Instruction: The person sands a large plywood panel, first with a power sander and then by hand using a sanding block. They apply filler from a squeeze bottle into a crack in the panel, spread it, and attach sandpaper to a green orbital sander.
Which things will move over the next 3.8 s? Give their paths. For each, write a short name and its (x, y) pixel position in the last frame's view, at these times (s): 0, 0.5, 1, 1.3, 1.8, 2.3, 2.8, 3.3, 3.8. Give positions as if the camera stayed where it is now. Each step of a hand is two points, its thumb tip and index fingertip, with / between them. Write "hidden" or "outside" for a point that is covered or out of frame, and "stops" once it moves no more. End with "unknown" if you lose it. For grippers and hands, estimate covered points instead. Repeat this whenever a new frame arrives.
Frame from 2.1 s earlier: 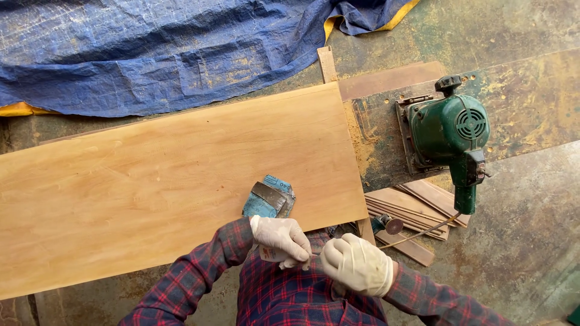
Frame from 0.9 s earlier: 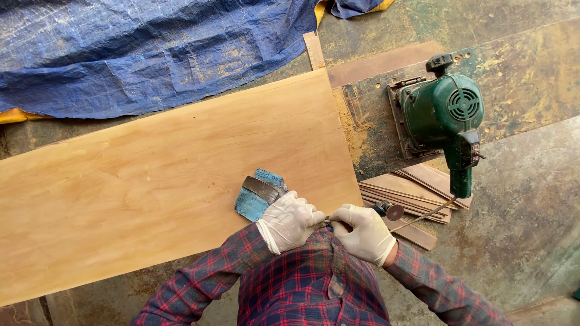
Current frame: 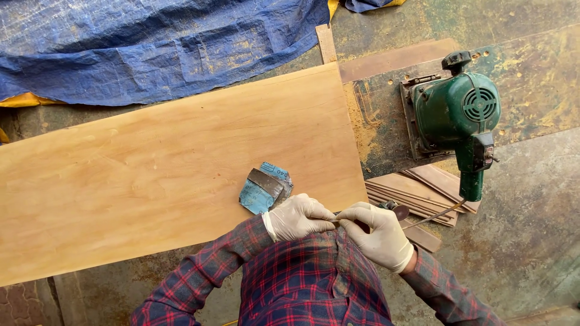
small white squeeze bottle: hidden (288, 240) (304, 215) (313, 202) (328, 181) (372, 159) (333, 114) stops
folded blue and grey sandpaper sheet: (266, 189) (266, 189) (266, 189) (266, 189) (266, 189) (266, 189) (265, 199) (248, 183) (250, 184)
left hand: (331, 229)/(335, 222) (328, 235)/(328, 243) (336, 234)/(344, 227) (336, 230)/(342, 224) (336, 165)/(343, 161) (277, 196)/(248, 167) (264, 193)/(258, 189) (249, 177)/(243, 171) (250, 178)/(246, 171)
right hand: (344, 223)/(340, 218) (346, 221)/(344, 214) (351, 226)/(347, 222) (351, 225)/(348, 220) (339, 195)/(343, 169) (368, 165)/(378, 152) (343, 116)/(338, 111) (326, 110)/(335, 107) (333, 108)/(341, 102)

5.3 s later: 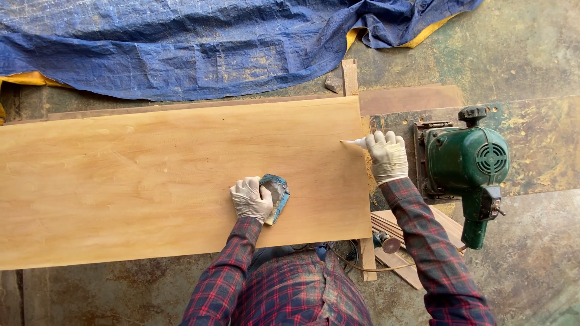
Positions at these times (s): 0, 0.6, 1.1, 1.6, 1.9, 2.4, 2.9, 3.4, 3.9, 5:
small white squeeze bottle: (363, 143) (332, 206) (331, 213) (310, 209) (299, 207) (308, 249) (310, 245) (312, 239) (321, 262) hidden
folded blue and grey sandpaper sheet: (275, 197) (314, 215) (328, 214) (327, 197) (318, 197) (306, 242) (300, 244) (303, 246) (312, 262) hidden
left hand: (262, 188)/(259, 181) (306, 202)/(319, 200) (338, 209)/(339, 204) (336, 210)/(338, 201) (331, 207)/(329, 206) (333, 245)/(335, 241) (333, 239)/(333, 234) (328, 229)/(330, 225) (340, 245)/(340, 245) (359, 239)/(377, 235)
right hand: (377, 147)/(372, 142) (332, 215)/(333, 195) (336, 214)/(341, 198) (348, 210)/(350, 212) (345, 212)/(347, 218) (358, 245)/(349, 229) (342, 231)/(344, 229) (391, 212)/(387, 204) (353, 243)/(350, 226) (372, 244)/(374, 232)

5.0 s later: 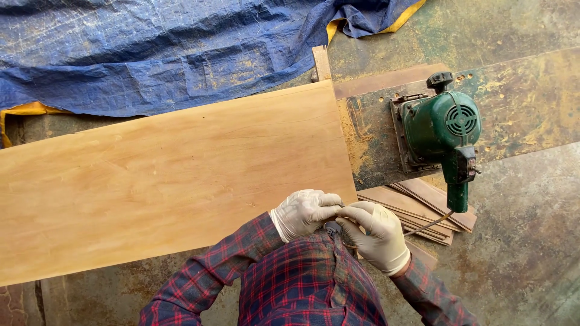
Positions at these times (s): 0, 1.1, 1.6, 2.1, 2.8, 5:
small white squeeze bottle: hidden (370, 219) (317, 212) (332, 128) (332, 117) hidden
folded blue and grey sandpaper sheet: hidden (353, 208) (311, 201) (210, 165) (240, 193) (214, 123)
left hand: (330, 222)/(345, 215) (354, 214)/(352, 203) (311, 204)/(308, 199) (212, 179)/(208, 160) (255, 205)/(248, 180) (221, 137)/(210, 115)
right hand: (339, 223)/(339, 211) (359, 228)/(368, 200) (312, 223)/(322, 193) (345, 134)/(345, 124) (350, 124)/(347, 117) unknown

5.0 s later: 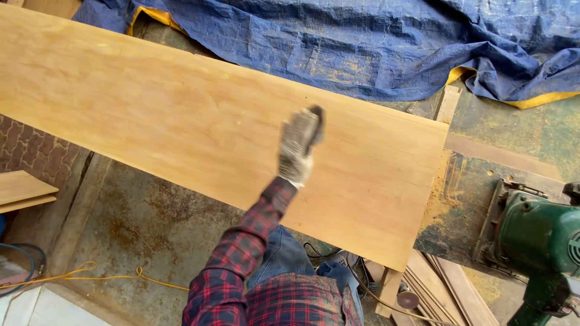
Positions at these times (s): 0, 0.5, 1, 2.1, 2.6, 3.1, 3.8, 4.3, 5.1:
green orbital sander: (542, 237) (542, 237) (542, 237) (523, 219) (506, 267) (404, 225) (397, 222) (402, 190) (422, 115)
folded blue and grey sandpaper sheet: (310, 126) (397, 255) (315, 114) (566, 194) (572, 219) (427, 180) (435, 180) (443, 141) (462, 57)
left hand: (308, 140)/(312, 117) (390, 265)/(413, 267) (330, 131)/(331, 106) (549, 163)/(536, 158) (574, 184)/(578, 188) (424, 152)/(432, 159) (442, 164)/(428, 169) (449, 124)/(433, 129) (462, 41)/(450, 50)

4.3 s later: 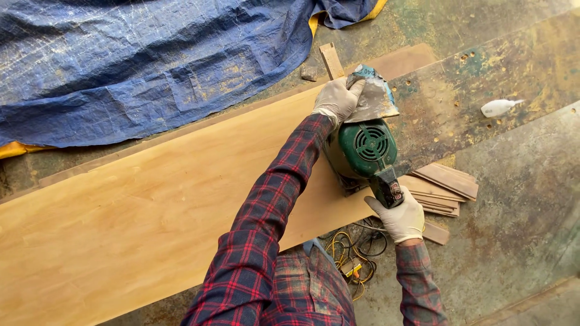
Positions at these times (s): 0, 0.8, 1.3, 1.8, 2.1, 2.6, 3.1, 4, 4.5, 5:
green orbital sander: (364, 148) (338, 83) (292, 87) (243, 109) (274, 109) (371, 117) (331, 138) (314, 174) (405, 169) (432, 173)
folded blue and grey sandpaper sheet: (369, 94) (337, 19) (284, 22) (228, 45) (262, 42) (380, 56) (337, 86) (319, 114) (431, 109) (457, 115)
left hand: (365, 80)/(355, 88) (329, 8)/(324, 17) (273, 11)/(273, 24) (221, 36)/(223, 38) (255, 33)/(254, 39) (368, 39)/(359, 50) (314, 68)/(310, 72) (315, 103)/(315, 103) (425, 100)/(418, 104) (453, 105)/(439, 109)
right hand: (368, 200)/(388, 191) (350, 128)/(370, 125) (301, 135)/(319, 130) (256, 158)/(275, 148) (289, 159)/(307, 150) (371, 168)/(389, 164) (330, 197)/(349, 190) (331, 234)/(346, 218) (415, 226)/(427, 211) (442, 224)/(454, 213)

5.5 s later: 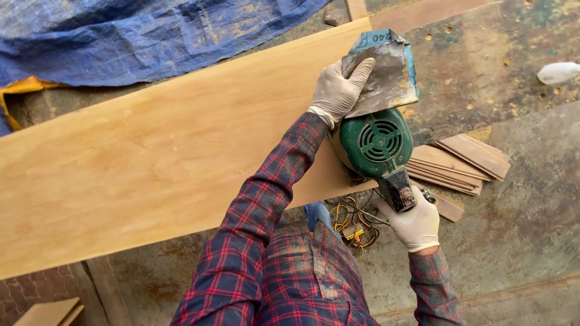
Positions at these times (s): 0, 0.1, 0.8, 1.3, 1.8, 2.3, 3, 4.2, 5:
green orbital sander: (373, 143) (351, 139) (309, 151) (325, 171) (247, 198) (238, 193) (367, 163) (262, 170) (278, 157)
folded blue and grey sandpaper sheet: (382, 72) (354, 67) (265, 103) (265, 150) (203, 176) (192, 171) (323, 144) (208, 161) (226, 145)
left hand: (373, 64)/(370, 67) (343, 60)/(341, 62) (251, 104)/(256, 96) (247, 149)/(252, 142) (187, 173)/(194, 167) (179, 168)/(180, 161) (307, 143)/(306, 137) (192, 164)/(199, 157) (208, 148)/(214, 144)
right hand: (376, 201)/(393, 187) (358, 199)/(375, 184) (353, 195)/(366, 173) (374, 181)/(383, 162) (296, 208)/(308, 194) (296, 199)/(301, 189) (419, 163)/(429, 149) (315, 156)/(323, 147) (334, 146)/(342, 138)

